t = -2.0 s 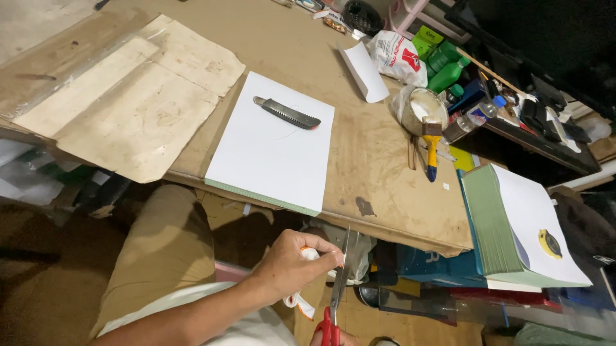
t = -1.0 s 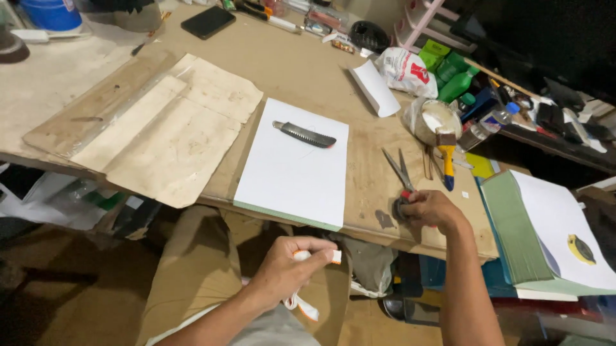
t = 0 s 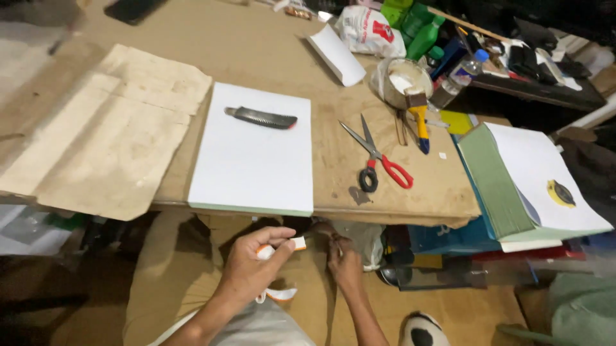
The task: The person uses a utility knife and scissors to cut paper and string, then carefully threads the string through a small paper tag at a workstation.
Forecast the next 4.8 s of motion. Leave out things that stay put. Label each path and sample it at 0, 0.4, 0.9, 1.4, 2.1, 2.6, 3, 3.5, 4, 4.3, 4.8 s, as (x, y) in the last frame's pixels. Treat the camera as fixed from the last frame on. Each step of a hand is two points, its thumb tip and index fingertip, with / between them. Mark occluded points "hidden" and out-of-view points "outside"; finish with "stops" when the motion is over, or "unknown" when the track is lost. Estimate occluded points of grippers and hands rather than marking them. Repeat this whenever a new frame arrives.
bundle of white ribbon with orange edge: (265, 263) (268, 264) (284, 237) (292, 236) hidden hidden (284, 223) (238, 157) (201, 133) (211, 143) (213, 142)
left hand: (291, 242)/(294, 234) (294, 247)/(297, 238) (298, 221)/(306, 207) (307, 217)/(312, 217) (308, 222)/(322, 214) (312, 222)/(319, 214) (309, 208)/(305, 191) (215, 89)/(228, 105) (248, 130)/(241, 87) (304, 173)/(311, 158) (307, 187)/(309, 182)
right hand: (332, 245)/(332, 236) (301, 258)/(304, 252) (316, 225)/(310, 220) (314, 221)/(311, 214) (309, 229)/(308, 219) (316, 224)/(313, 217) (329, 231)/(327, 229) (312, 208)/(310, 211) (310, 167)/(307, 176) (320, 168)/(317, 174) (335, 177)/(334, 175)

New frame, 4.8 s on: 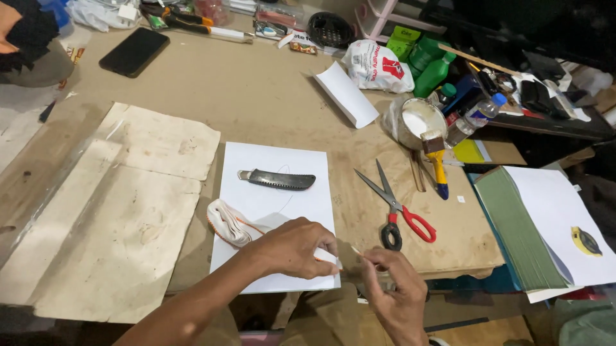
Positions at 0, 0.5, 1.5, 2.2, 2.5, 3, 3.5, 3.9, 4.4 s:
bundle of white ribbon with orange edge: (229, 224) (227, 221) (256, 240) (298, 259) (295, 260) (292, 259) (290, 262) stops
left hand: (335, 272)/(334, 259) (322, 244)/(340, 240) (244, 255)/(249, 239) (282, 235)/(290, 206) (268, 224)/(279, 212) (253, 225)/(258, 224) (262, 243)/(268, 230) (268, 240)/(270, 232) (266, 237)/(268, 237)
right hand: (366, 261)/(364, 259) (366, 257)/(362, 256) (346, 218)/(345, 219) (289, 224)/(287, 228) (282, 227)/(277, 226) (281, 233)/(282, 240) (270, 236)/(272, 238) (274, 235)/(279, 235) (276, 234)/(271, 226)

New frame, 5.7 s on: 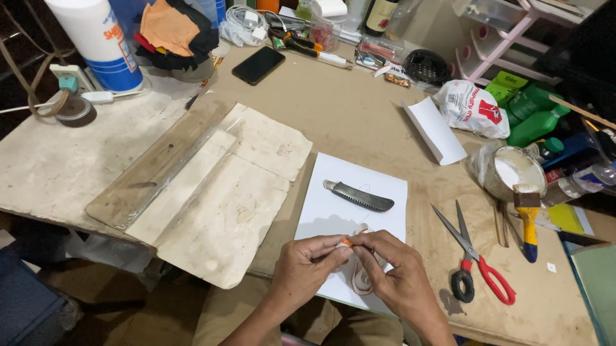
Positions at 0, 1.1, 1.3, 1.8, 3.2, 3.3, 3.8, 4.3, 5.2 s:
scissors with red and black handles: (472, 254) (472, 254) (472, 254) (472, 254) (472, 254) (472, 254) (472, 254) (472, 254) (478, 276)
bundle of white ribbon with orange edge: (362, 276) (362, 274) (361, 274) (362, 275) (362, 275) (362, 275) (367, 268) (363, 270) (373, 268)
left hand: (349, 253)/(348, 236) (336, 242)/(345, 242) (336, 242)/(348, 243) (334, 238)/(343, 244) (338, 246)/(345, 246) (338, 244)/(344, 246) (340, 251)/(344, 249) (342, 268)/(343, 250) (333, 256)/(336, 261)
right hand: (356, 251)/(346, 241) (352, 256)/(342, 244) (347, 261)/(342, 246) (348, 262)/(346, 248) (358, 258)/(352, 249) (358, 258)/(352, 249) (347, 256)/(346, 261) (348, 260)/(348, 261) (472, 305)/(491, 299)

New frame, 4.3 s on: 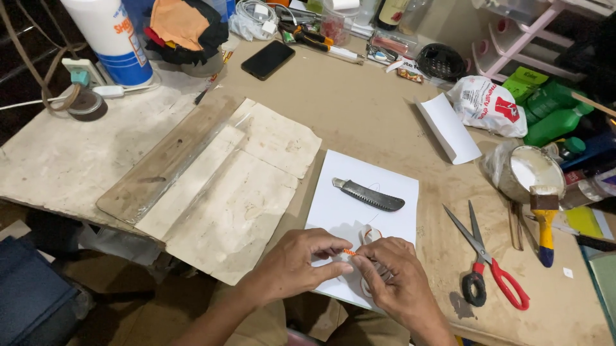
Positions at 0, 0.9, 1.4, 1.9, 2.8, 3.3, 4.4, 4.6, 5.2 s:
scissors with red and black handles: (484, 258) (491, 280) hidden hidden (359, 324) (360, 325) (361, 329) (361, 326) (361, 317)
bundle of white ribbon with orange edge: (372, 272) (383, 269) (382, 273) (379, 274) (382, 276) stops
left hand: (351, 270)/(352, 251) (342, 256)/(344, 261) (340, 260)/(345, 266) (338, 269)/(341, 275) (349, 273)/(351, 277) (351, 276)/(353, 283) (354, 277)/(355, 289) (354, 281)/(356, 292) (357, 272)/(357, 286)
right hand: (356, 261)/(356, 262) (483, 309)/(503, 304) unknown

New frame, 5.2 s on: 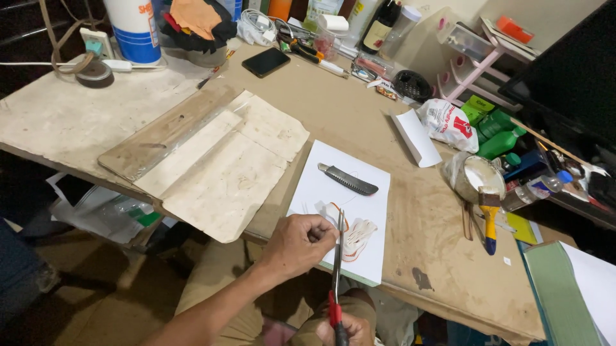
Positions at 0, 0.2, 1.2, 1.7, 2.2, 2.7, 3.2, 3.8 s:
scissors with red and black handles: (334, 289) (327, 277) (337, 284) (459, 260) (453, 244) stops
bundle of white ribbon with orange edge: (358, 239) (355, 238) (356, 238) (356, 240) (356, 240) (375, 237) (441, 269) (460, 280)
small piece of white and orange ribbon: hidden hidden hidden (331, 234) (318, 194) (352, 138) (389, 153) (389, 153)
left hand: (335, 234)/(334, 246) (328, 220)/(328, 235) (330, 232)/(330, 242) (327, 235)/(329, 240) (317, 196)/(318, 194) (352, 131)/(352, 136) (433, 210)/(453, 185) (427, 267)/(450, 232)
right hand: (318, 323)/(328, 335) (306, 305)/(319, 318) (325, 318)/(333, 327) (453, 284)/(465, 285) (427, 257)/(424, 237) (375, 250)/(372, 246) (445, 278)/(425, 279) (461, 308)/(433, 306)

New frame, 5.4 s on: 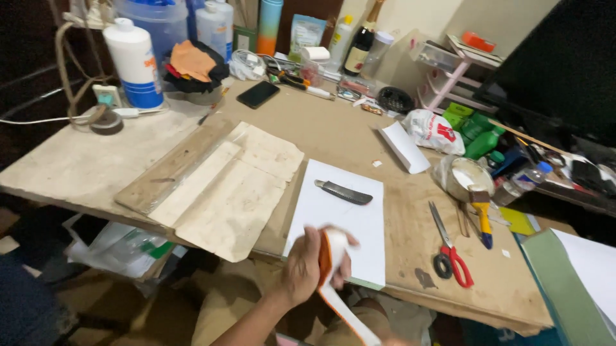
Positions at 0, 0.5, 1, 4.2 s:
bundle of white ribbon with orange edge: (332, 258) (341, 303) (362, 271) hidden
left hand: (310, 226)/(356, 249) (357, 324)/(352, 308) (358, 280)/(356, 281) (390, 83)/(392, 84)

